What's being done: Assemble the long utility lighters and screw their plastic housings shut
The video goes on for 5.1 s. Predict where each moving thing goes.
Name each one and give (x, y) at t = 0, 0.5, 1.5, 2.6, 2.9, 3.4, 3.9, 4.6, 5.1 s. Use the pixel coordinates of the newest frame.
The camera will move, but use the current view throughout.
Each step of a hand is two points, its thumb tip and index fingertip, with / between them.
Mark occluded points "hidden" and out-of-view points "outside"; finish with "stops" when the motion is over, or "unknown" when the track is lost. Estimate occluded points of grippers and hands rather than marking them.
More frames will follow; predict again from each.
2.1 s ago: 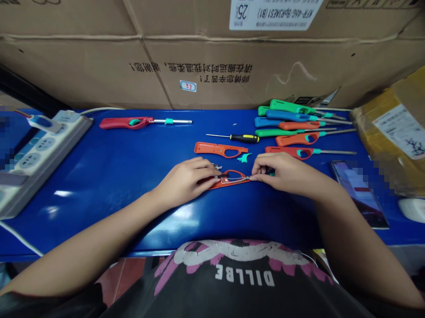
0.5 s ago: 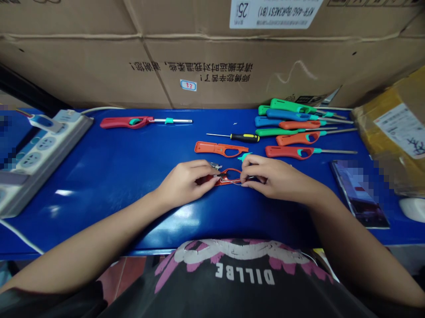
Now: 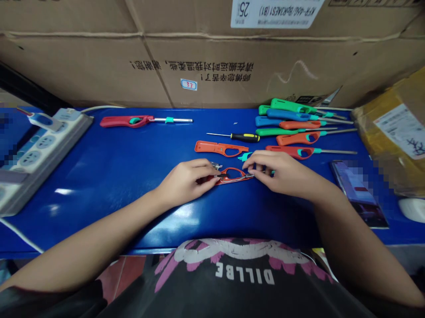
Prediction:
right hand: (250, 171)/(244, 173) (254, 173)/(252, 175) (253, 174)/(257, 180) (241, 181)/(240, 182) (241, 180)/(240, 181) (239, 183)/(234, 179) (240, 181)/(233, 183) (248, 161)/(246, 151) (251, 156)/(248, 159)

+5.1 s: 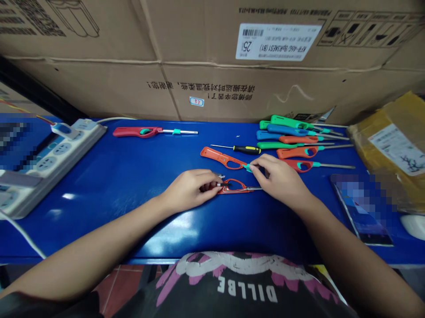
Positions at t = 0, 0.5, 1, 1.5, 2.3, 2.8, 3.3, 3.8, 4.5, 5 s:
teal plastic trigger: (248, 168) (243, 173) (244, 171) (249, 171) (247, 164) (244, 167) (235, 186) (231, 186) stops
left hand: (219, 188)/(223, 185) (220, 188)/(222, 186) (221, 188)/(223, 187) (220, 188)/(221, 187) (220, 187)/(221, 186) (220, 188)/(222, 187) (221, 188)/(220, 189) (221, 188)/(220, 189) (222, 194)/(225, 190) (220, 197)/(223, 189)
right hand: (253, 167)/(250, 170) (252, 169)/(257, 174) (250, 173)/(256, 177) (250, 172)/(256, 175) (245, 171)/(254, 174) (249, 170)/(250, 173) (244, 188)/(244, 190) (240, 189)/(240, 190) stops

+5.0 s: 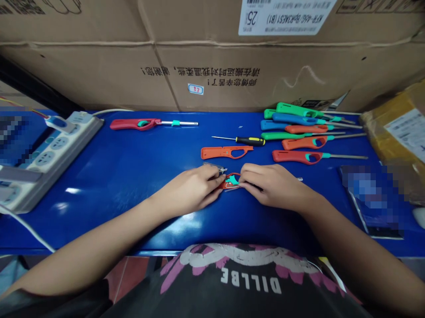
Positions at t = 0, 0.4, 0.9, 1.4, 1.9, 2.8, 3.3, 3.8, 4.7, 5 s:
clear gas tank with metal valve: (221, 170) (221, 170) (221, 170) (221, 170) (221, 170) (210, 168) (218, 179) (220, 181) stops
left hand: (223, 190)/(225, 182) (223, 191)/(227, 182) (225, 190)/(225, 182) (224, 189)/(226, 181) (225, 188)/(224, 181) (209, 170)/(212, 168) (217, 181)/(226, 182) (219, 182)/(226, 184) stops
right hand: (241, 184)/(243, 186) (244, 185)/(243, 189) (239, 182)/(242, 185) (242, 170)/(253, 179) (238, 189)/(235, 188) (241, 182)/(241, 184) (239, 179)/(236, 180) (238, 181)/(235, 183) stops

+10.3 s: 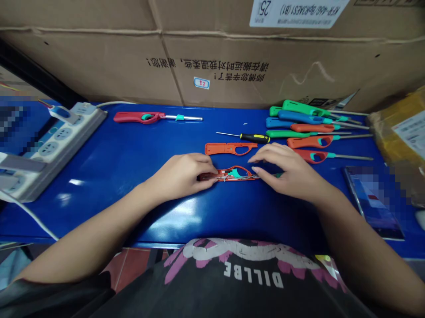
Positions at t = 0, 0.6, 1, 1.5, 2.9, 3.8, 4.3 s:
orange housing cover: (230, 148) (230, 148) (230, 148) (230, 148) (232, 149) (230, 170) (229, 173)
left hand: (215, 180)/(218, 176) (227, 181)/(236, 179) (227, 184)/(235, 179) (227, 184)/(236, 179) (215, 162)/(224, 148) (215, 178)/(220, 168) (213, 181)/(219, 170)
right hand: (255, 169)/(249, 166) (249, 177)/(244, 178) (249, 176)/(250, 178) (251, 177)/(250, 180) (258, 161)/(244, 156) (243, 177)/(236, 164) (239, 180)/(234, 168)

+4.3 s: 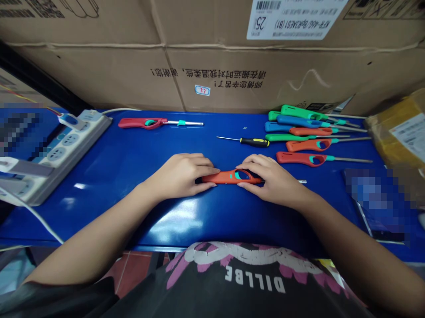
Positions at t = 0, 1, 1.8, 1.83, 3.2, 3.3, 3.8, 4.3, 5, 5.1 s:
orange lighter body with metal nozzle: (242, 180) (241, 176) (239, 161) (239, 162) (238, 177) (238, 176) (242, 172) (237, 166) stops
teal plastic trigger: (238, 176) hidden hidden hidden hidden hidden hidden (236, 167) hidden hidden
orange housing cover: (229, 177) (231, 173) (226, 158) (226, 159) (228, 174) (227, 174) (229, 169) (222, 163) (225, 160) (225, 160)
left hand: (214, 184)/(219, 174) (221, 179)/(219, 175) (206, 164)/(206, 163) (207, 165)/(207, 164) (224, 170)/(223, 182) (224, 166)/(229, 180) (224, 175)/(228, 168) (217, 165)/(219, 163) (217, 164)/(219, 157) (216, 163)/(220, 158)
right hand: (240, 184)/(234, 172) (244, 178)/(239, 174) (268, 164)/(266, 161) (267, 165)/(265, 162) (246, 179)/(242, 180) (246, 177)/(244, 180) (250, 177)/(247, 172) (255, 171)/(253, 171) stops

